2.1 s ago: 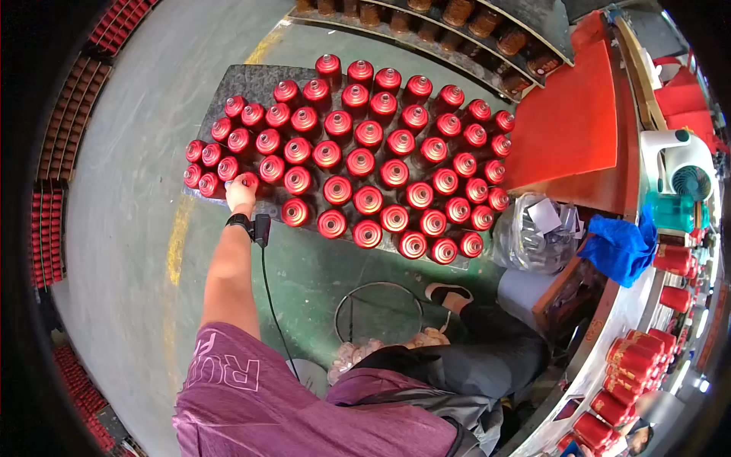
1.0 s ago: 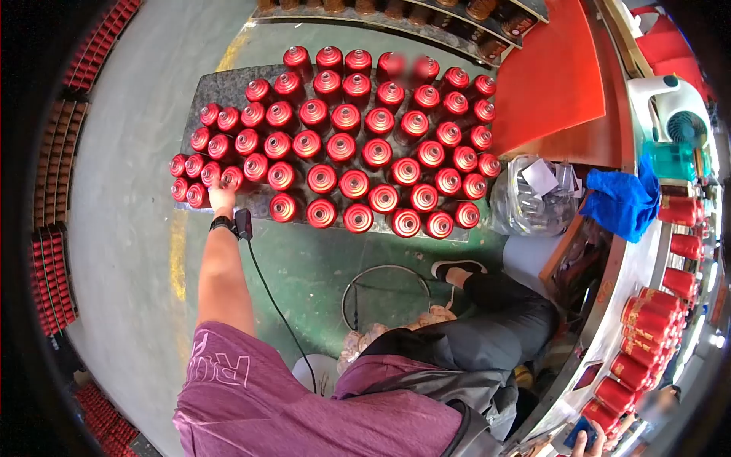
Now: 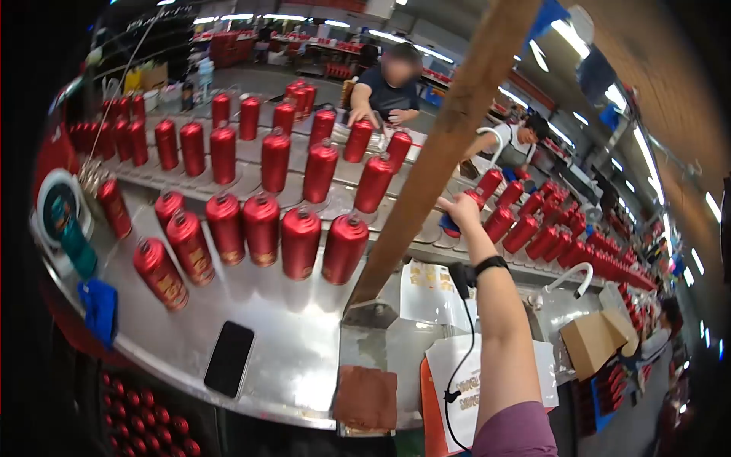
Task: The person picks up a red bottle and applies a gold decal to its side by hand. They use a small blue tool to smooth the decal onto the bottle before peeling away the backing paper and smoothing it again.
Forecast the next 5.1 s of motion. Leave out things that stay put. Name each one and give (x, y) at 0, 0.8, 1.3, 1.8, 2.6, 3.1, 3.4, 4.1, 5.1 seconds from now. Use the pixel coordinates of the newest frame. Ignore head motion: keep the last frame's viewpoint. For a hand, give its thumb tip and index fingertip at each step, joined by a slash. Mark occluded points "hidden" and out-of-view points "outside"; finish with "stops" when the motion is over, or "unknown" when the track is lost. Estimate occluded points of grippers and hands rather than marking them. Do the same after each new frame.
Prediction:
red bottle: (463, 213) (449, 246) (370, 377) (368, 363) (356, 364) stops
small blue scraper: (449, 224) (483, 265) (416, 378) (418, 386) (503, 338) (479, 287) (481, 288) (477, 297) (500, 325)
gold character decal: (447, 279) (447, 279) (447, 279) (447, 279) (447, 279) (447, 279) (466, 284) (469, 285) (481, 326)
right hand: (434, 199)/(454, 200) (455, 238)/(469, 217) (376, 352)/(384, 337) (390, 351)/(398, 321) (492, 320)/(490, 324) (468, 275)/(477, 278) (463, 280)/(470, 279) (480, 276)/(481, 277) (489, 323)/(493, 321)

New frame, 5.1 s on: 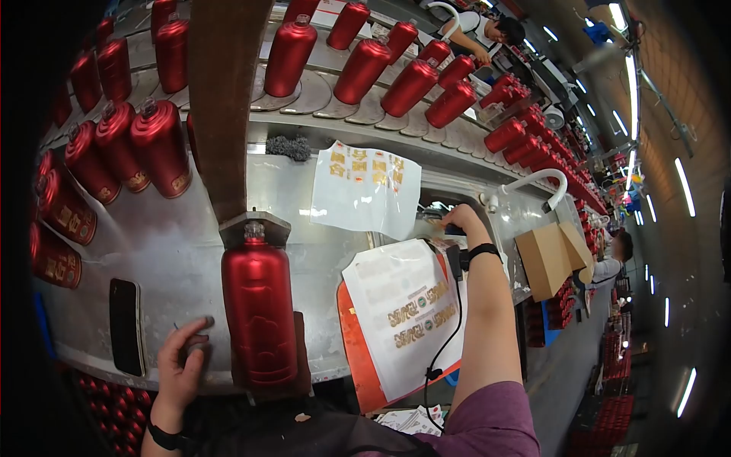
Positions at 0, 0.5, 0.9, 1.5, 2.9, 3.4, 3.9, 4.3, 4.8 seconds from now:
red bottle: (259, 311) (262, 307) (244, 310) (249, 303) hidden (236, 299) stops
small blue scraper: (453, 228) (422, 248) (295, 339) (266, 320) hidden (244, 305) (236, 305) (238, 306) (276, 321)
gold character decal: (431, 228) (375, 221) (211, 330) (210, 303) hidden (195, 295) (193, 288) (183, 288) (210, 287)
left hand: (204, 354)/(202, 325) (258, 381)/(203, 286) (246, 395)/(189, 274) (238, 335)/(192, 247) unknown
right hand: (441, 224)/(446, 223) (397, 211)/(394, 205) (245, 299)/(237, 290) (226, 280)/(221, 267) unknown

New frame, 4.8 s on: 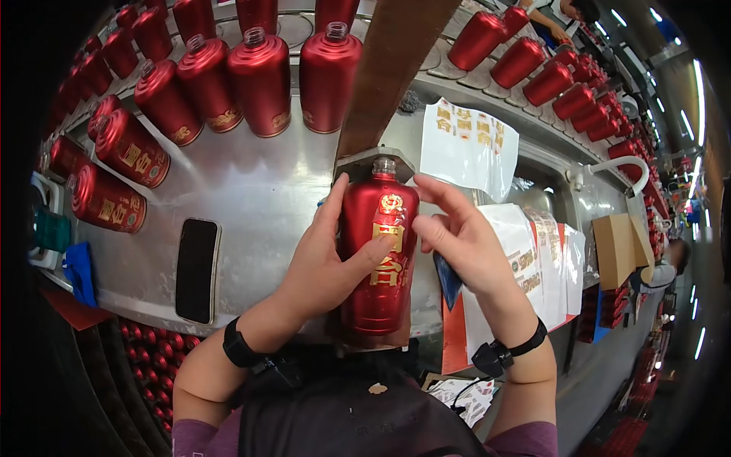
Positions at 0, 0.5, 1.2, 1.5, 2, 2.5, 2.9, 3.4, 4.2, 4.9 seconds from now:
small blue scraper: (448, 279) (433, 285) (434, 287) (430, 288) (430, 288) (433, 288) (431, 301) (430, 286) (430, 309) (426, 317)
left hand: (388, 241)/(344, 183) (384, 207)/(350, 169) (387, 197)/(353, 168) (383, 195)/(349, 169) (373, 193)/(348, 170) (362, 195)/(347, 173) (377, 239)/(351, 185) (374, 224)/(365, 189) (373, 266)/(353, 200) (379, 270)/(355, 200)
right hand: (410, 223)/(418, 177) (393, 239)/(407, 184) (390, 241)/(402, 187) (389, 243)/(400, 188) (390, 244)/(401, 188) (396, 240)/(403, 188) (395, 245)/(404, 197) (395, 229)/(398, 193) (396, 263)/(401, 212) (390, 276)/(397, 213)

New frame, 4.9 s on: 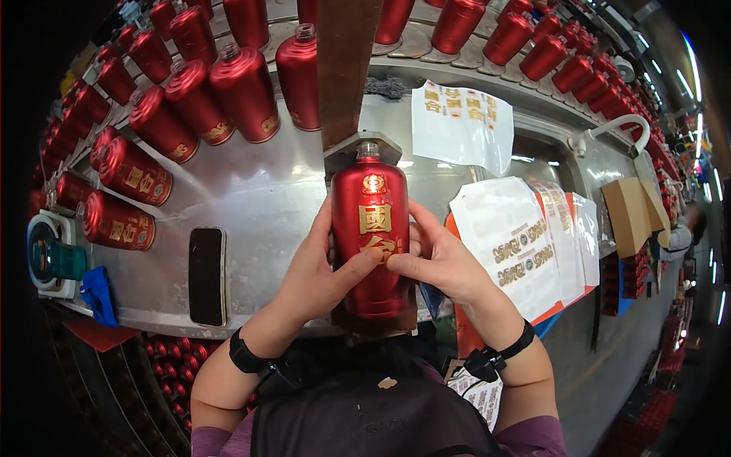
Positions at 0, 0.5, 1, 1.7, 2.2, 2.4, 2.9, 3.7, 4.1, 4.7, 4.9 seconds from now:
small blue scraper: (432, 297) (434, 287) (432, 291) (447, 238) (456, 203) (400, 217) (379, 166) (376, 342) (404, 253) (374, 221) (369, 229)
left hand: (377, 252)/(348, 187) (375, 248)/(350, 189) (368, 247)/(347, 192) (362, 241)/(350, 193) (371, 255)/(342, 193) (374, 261)/(341, 189) (373, 262)/(333, 189) (375, 330)/(326, 214) (373, 327)/(324, 213) stops
right hand: (389, 257)/(393, 196) (398, 238)/(393, 199) (394, 240)/(393, 202) unknown

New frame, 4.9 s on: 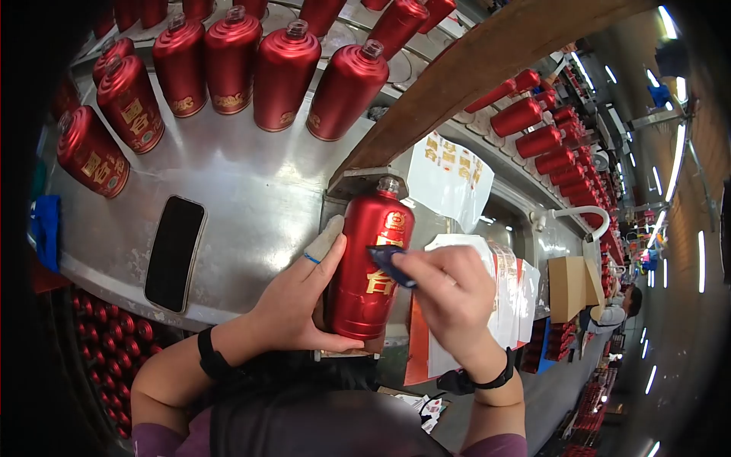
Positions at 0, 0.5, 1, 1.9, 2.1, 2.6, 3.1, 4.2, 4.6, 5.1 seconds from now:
small blue scraper: (391, 263) (409, 230) (402, 303) (385, 313) (377, 311) (384, 304) (389, 291) (433, 221) (450, 214) (452, 250)
right hand: (412, 286)/(399, 262) (422, 228)/(421, 209) (398, 314)/(396, 293) (403, 319)/(386, 301) (400, 317)/(385, 298) (404, 317)/(394, 295) (407, 318)/(393, 297) (431, 228)/(431, 208) (438, 238)/(433, 217) (449, 261)/(455, 245)

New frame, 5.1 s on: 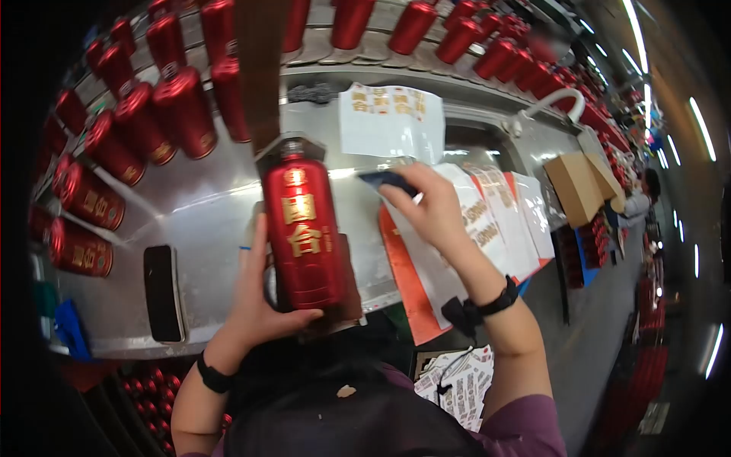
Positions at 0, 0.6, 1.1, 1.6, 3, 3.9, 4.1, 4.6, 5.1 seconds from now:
small blue scraper: (388, 183) (483, 252) (461, 210) (466, 193) (492, 324) (483, 348) (481, 334) (514, 334) (496, 156)
gold strip decal: (473, 214) (452, 231) (432, 199) (450, 203) (434, 229) stops
gold strip decal: (483, 235) (483, 235) (483, 235) (483, 235) (450, 270) (452, 274) (451, 274) (472, 282) (468, 152)
left hand: (320, 315)/(260, 216) (305, 312)/(279, 248) (296, 317)/(267, 257) (281, 319)/(255, 265) (268, 323)/(247, 268) unknown
right hand: (389, 195)/(389, 176) (456, 234)/(465, 230) (429, 205)/(425, 165) (433, 193)/(431, 170) (493, 295)/(490, 296) (482, 317)/(487, 305) (480, 303)/(473, 312) (511, 300)/(512, 296) (481, 143)/(487, 145)

